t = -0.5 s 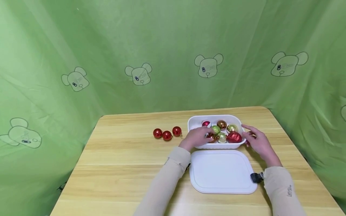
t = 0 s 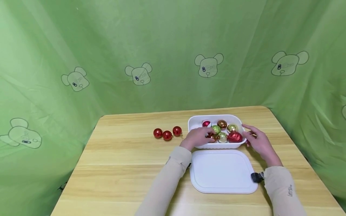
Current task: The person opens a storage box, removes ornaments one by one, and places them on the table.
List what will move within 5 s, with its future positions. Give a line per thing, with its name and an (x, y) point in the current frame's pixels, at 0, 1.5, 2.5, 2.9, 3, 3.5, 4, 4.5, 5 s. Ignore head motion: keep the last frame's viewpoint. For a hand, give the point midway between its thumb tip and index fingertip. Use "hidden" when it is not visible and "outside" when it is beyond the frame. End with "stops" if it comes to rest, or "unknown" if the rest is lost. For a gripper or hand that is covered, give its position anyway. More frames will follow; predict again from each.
shiny bronze ball ornament: (213, 137) (198, 127) (164, 126) (156, 127) (155, 127) (147, 127) (147, 130) (147, 131) (148, 132)
left hand: (223, 136) (209, 126) (175, 124) (167, 125) (166, 125) (159, 126) (158, 128) stops

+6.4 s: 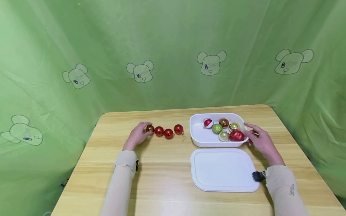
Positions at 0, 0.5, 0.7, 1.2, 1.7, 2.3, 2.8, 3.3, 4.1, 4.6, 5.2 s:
left hand: (161, 127) (162, 128) (162, 129) (162, 127) (167, 122) (199, 120) (225, 129) (232, 132) (232, 137) stops

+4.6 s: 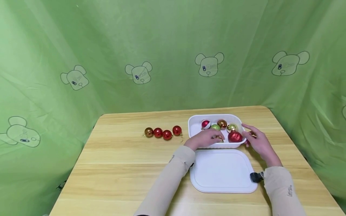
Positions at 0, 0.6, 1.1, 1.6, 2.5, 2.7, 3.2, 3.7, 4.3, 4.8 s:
shiny pale gold ball ornament: (218, 139) (218, 136) (215, 132) (205, 128) (184, 125) (179, 125) (164, 126) (147, 128) (139, 127) (137, 130)
left hand: (230, 139) (230, 137) (226, 131) (216, 128) (194, 124) (189, 126) (174, 126) (158, 127) (150, 127) (149, 128)

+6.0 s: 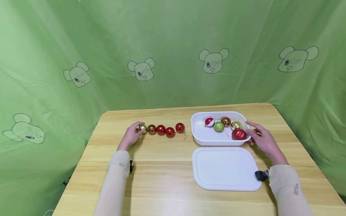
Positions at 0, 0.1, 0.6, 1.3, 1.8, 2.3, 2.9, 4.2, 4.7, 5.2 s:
red and white ball ornament: (209, 122) (209, 122) (209, 122) (209, 122) (209, 122) (209, 122) (209, 122) (210, 125) (211, 123) (201, 123)
left hand: (153, 126) (153, 126) (153, 125) (150, 121) (163, 115) (187, 116) (215, 119) (221, 125) (222, 123) (213, 123)

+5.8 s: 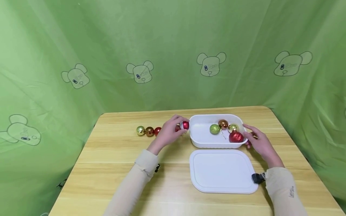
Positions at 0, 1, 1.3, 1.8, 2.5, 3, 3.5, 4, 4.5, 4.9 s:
red and white ball ornament: (184, 125) (179, 136) (180, 138) (181, 141) stops
left hand: (196, 125) (191, 136) (191, 139) (192, 141) (191, 142) (191, 142) (191, 141) (194, 136) (208, 129) (219, 125)

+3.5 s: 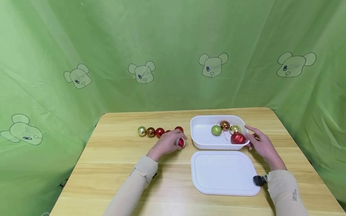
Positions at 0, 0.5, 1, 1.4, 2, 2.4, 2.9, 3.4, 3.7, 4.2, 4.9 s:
green glitter ball ornament: (216, 130) (216, 130) (216, 130) (216, 130) (216, 130) (217, 131) (214, 132) (214, 130) (214, 128) (209, 126) (196, 126)
left hand: (192, 142) (196, 137) (210, 130) (221, 127) (226, 131) (227, 132) (226, 132) (226, 131) (225, 129) (220, 127) (206, 126)

